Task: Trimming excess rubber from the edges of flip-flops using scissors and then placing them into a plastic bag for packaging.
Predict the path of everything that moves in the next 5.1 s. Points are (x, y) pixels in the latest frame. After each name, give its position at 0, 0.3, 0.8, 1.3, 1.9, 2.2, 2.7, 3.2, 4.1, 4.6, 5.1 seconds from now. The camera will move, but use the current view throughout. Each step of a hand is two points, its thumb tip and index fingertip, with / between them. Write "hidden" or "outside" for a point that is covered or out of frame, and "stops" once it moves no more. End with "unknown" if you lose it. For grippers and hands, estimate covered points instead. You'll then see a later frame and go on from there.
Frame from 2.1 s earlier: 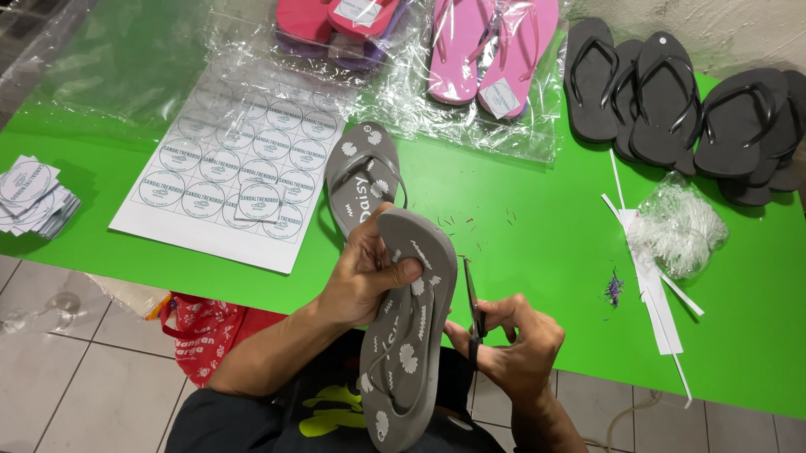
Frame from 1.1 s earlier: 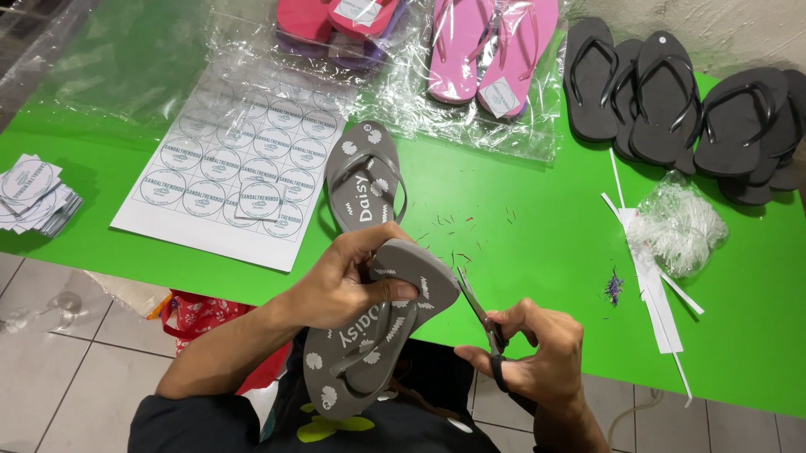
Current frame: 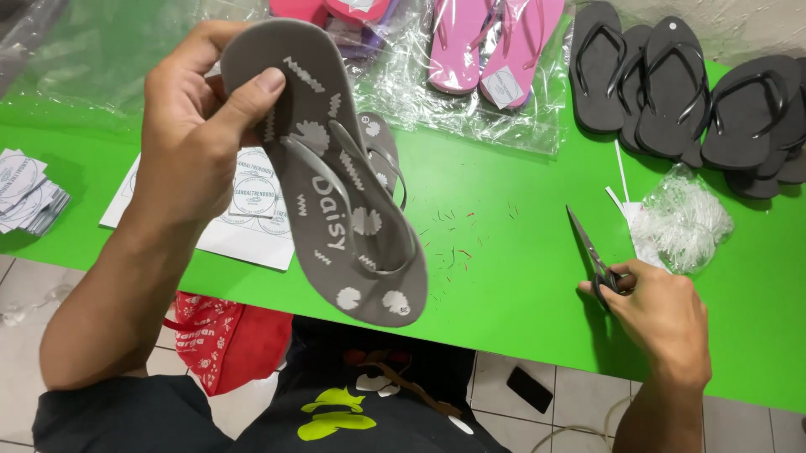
grey Daisy flip-flop: (334, 182) (378, 159) (456, 133) (508, 174) (519, 225) (490, 220) (491, 214) stops
grey Daisy flip-flop: (380, 176) (380, 176) (380, 176) (380, 176) (383, 205) (420, 231) stops
black scissors: (597, 264) (593, 256) hidden hidden (593, 243) stops
thin clear plastic loop fastener: hidden hidden hidden hidden hidden hidden hidden hidden (705, 251) (502, 209) (459, 226)
left hand: (277, 76)/(274, 51) (317, 90)/(319, 34) (377, 101)/(352, 57) (396, 144)/(418, 120) (361, 169)/(391, 144) (401, 191)/(437, 172) (438, 194)/(440, 167) (431, 182)/(425, 167) (426, 183)/(435, 165) (460, 226)/(481, 184) (455, 205)/(465, 201)
right hand: (583, 288)/(612, 273) (584, 291)/(610, 280) (558, 243)/(554, 193) (632, 209)/(605, 170) (540, 155)/(540, 138) (507, 152)/(514, 143) (659, 175)/(668, 173) (657, 241)/(687, 238) (709, 251)/(727, 250) (523, 226)/(525, 217) (460, 259)/(459, 252)

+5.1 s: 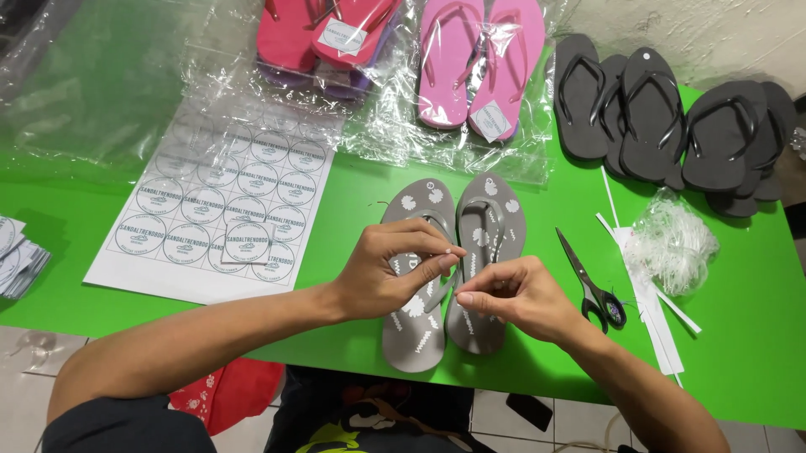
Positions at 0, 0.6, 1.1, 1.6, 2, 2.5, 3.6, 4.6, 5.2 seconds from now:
grey Daisy flip-flop: (486, 252) (486, 252) (486, 252) (486, 252) (494, 248) (499, 250) stops
thin clear plastic loop fastener: (457, 273) (491, 251) (490, 245) (485, 243) (486, 251) (489, 260) (478, 241) (471, 238) (473, 244)
left hand: (454, 258)/(465, 254) (434, 249)/(434, 235) (442, 259)/(454, 243) (439, 268)/(469, 239) (437, 266)/(486, 230) (435, 268)/(487, 231) (466, 231)/(457, 233) (460, 240)/(471, 228) (459, 249)/(458, 238)
right hand: (459, 302)/(457, 294) (524, 262)/(524, 259) (518, 260)/(520, 265) (509, 259)/(514, 261) (519, 257)/(526, 262) (532, 267)/(537, 273) (513, 252)/(497, 237) (503, 250)/(485, 236) (505, 248)/(486, 242)

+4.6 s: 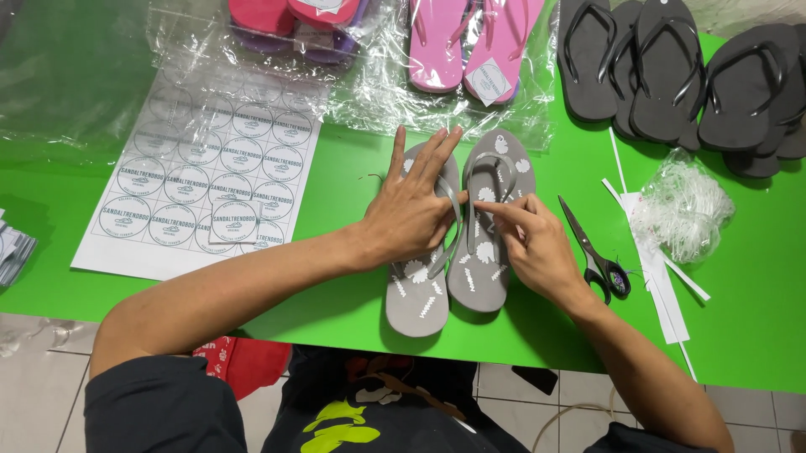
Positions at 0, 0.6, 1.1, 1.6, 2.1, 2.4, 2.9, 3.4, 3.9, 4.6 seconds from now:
thin clear plastic loop fastener: (466, 209) (469, 215) (467, 216) (467, 221) (459, 251) (456, 252) (454, 254) (453, 257) (456, 245) (459, 234)
left hand: (454, 211)/(466, 198) (453, 220)/(453, 209) (452, 235)/(451, 229) (441, 217)/(436, 222) (428, 209)/(426, 213) (426, 210)/(430, 206) (410, 246)/(418, 234) (418, 233)/(421, 226) (438, 243)/(440, 239) (454, 233)/(459, 222)
right hand: (500, 220)/(481, 206) (503, 218)/(482, 212) (490, 221)/(482, 210) (494, 223)/(485, 214) (481, 256)/(483, 250) (474, 249)/(481, 248) (476, 268)/(484, 264) (476, 283)/(485, 277) (485, 239)/(478, 239) (469, 232)/(465, 234)

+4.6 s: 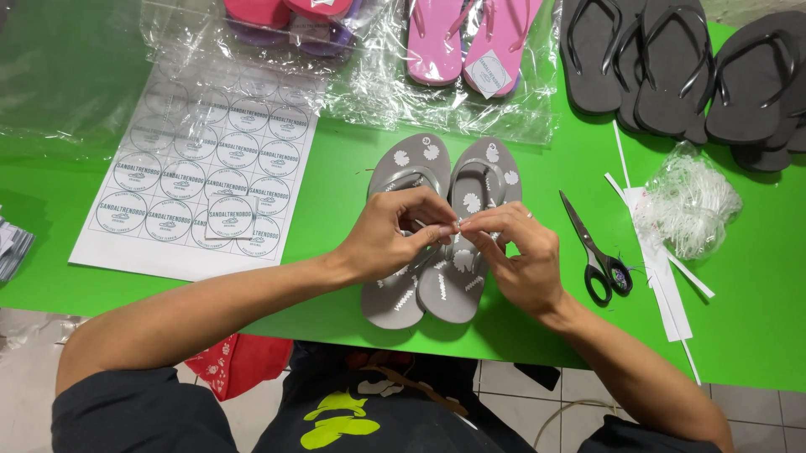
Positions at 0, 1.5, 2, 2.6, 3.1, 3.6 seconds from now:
thin clear plastic loop fastener: (456, 230) (452, 239) (451, 237) (444, 252) stops
left hand: (451, 228)/(457, 218) (448, 236)/(446, 233) (447, 236)/(446, 234) (414, 201)/(440, 162) (410, 206)/(423, 172) (403, 206)/(412, 170)
right hand: (467, 227)/(462, 230) (460, 234)/(479, 247) (456, 231)/(458, 232) (482, 207)/(502, 168) (483, 218)/(488, 177) (463, 233)/(480, 182)

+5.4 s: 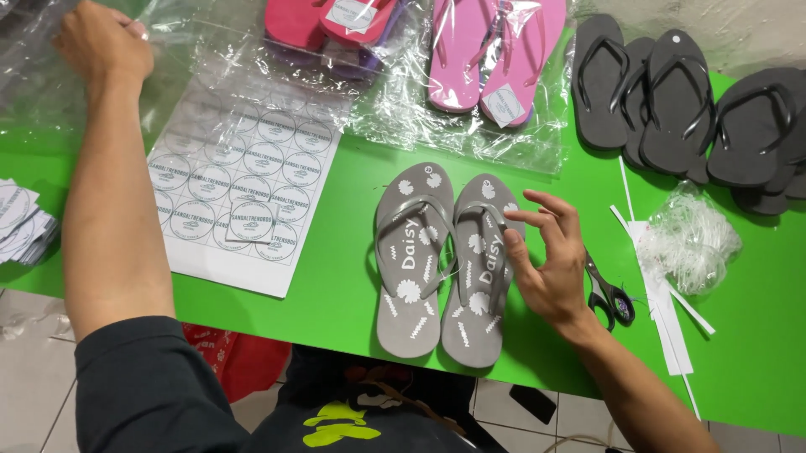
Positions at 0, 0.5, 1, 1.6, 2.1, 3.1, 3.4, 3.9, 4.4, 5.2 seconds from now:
grey Daisy flip-flop: (479, 271) (479, 271) (479, 271) (479, 271) (479, 271) (479, 271) (479, 271) (479, 271) (477, 269) (513, 285)
grey Daisy flip-flop: (412, 259) (412, 259) (412, 259) (412, 259) (412, 259) (412, 259) (412, 259) (412, 259) (412, 259) (457, 269)
clear plastic bag: (132, 63) (225, 62) (402, 61) (472, 165) (469, 178) (469, 197) (468, 195) (498, 160) (526, 140) (520, 138)
right hand: (509, 231)/(510, 213) (521, 228)/(507, 208) (539, 248)/(572, 216) (459, 263)/(461, 236) (480, 351)/(476, 330) (516, 304)/(506, 313) (512, 306)/(503, 316) (463, 324)/(462, 301) (442, 259)/(437, 236) (498, 260)/(477, 231)

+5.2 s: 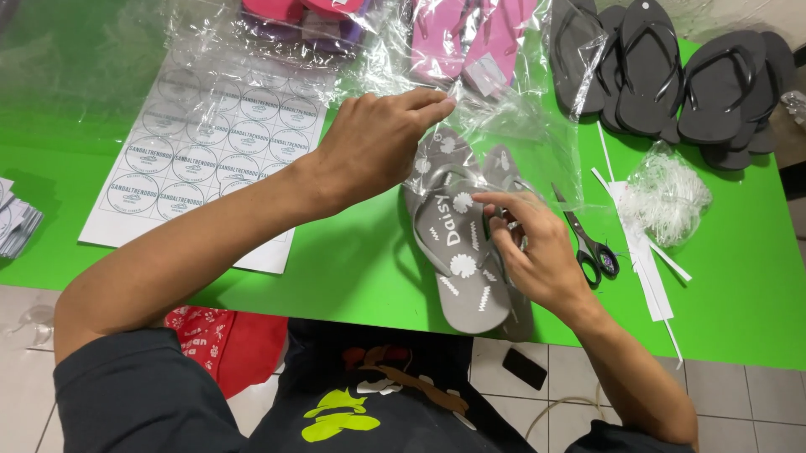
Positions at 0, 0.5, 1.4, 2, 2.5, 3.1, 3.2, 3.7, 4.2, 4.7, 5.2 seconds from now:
grey Daisy flip-flop: (510, 245) (519, 292) (515, 283) (511, 251) (510, 227) (510, 232) (507, 233) (499, 231) (485, 219) (482, 192) (489, 160)
grey Daisy flip-flop: (456, 234) (484, 318) (474, 324) (460, 241) (461, 204) (452, 221) (447, 222) (445, 202) (432, 177) (452, 135) (470, 105)
clear plastic bag: (510, 101) (504, 114) (484, 145) (490, 96) (486, 82) (489, 85) (488, 86) (486, 84) (475, 76) (477, 63) (480, 61)
left hand: (400, 132)/(445, 113) (399, 134)/(446, 125) (386, 237)/(440, 186) (390, 228)/(467, 186) (382, 208)/(465, 168) (386, 202)/(456, 146) (385, 201)/(456, 148) (382, 212)/(463, 162) (385, 204)/(466, 162) (384, 201)/(462, 155) (400, 172)/(467, 172)
right hand: (494, 222)/(473, 196) (523, 284)/(490, 272) (500, 292)/(485, 262) (503, 223)/(489, 190) (508, 183)/(501, 153) (485, 204)/(488, 170) (472, 214)/(483, 168) (483, 193)/(479, 170) (463, 185)/(473, 144) (488, 141)/(485, 111) (501, 117)/(514, 77)

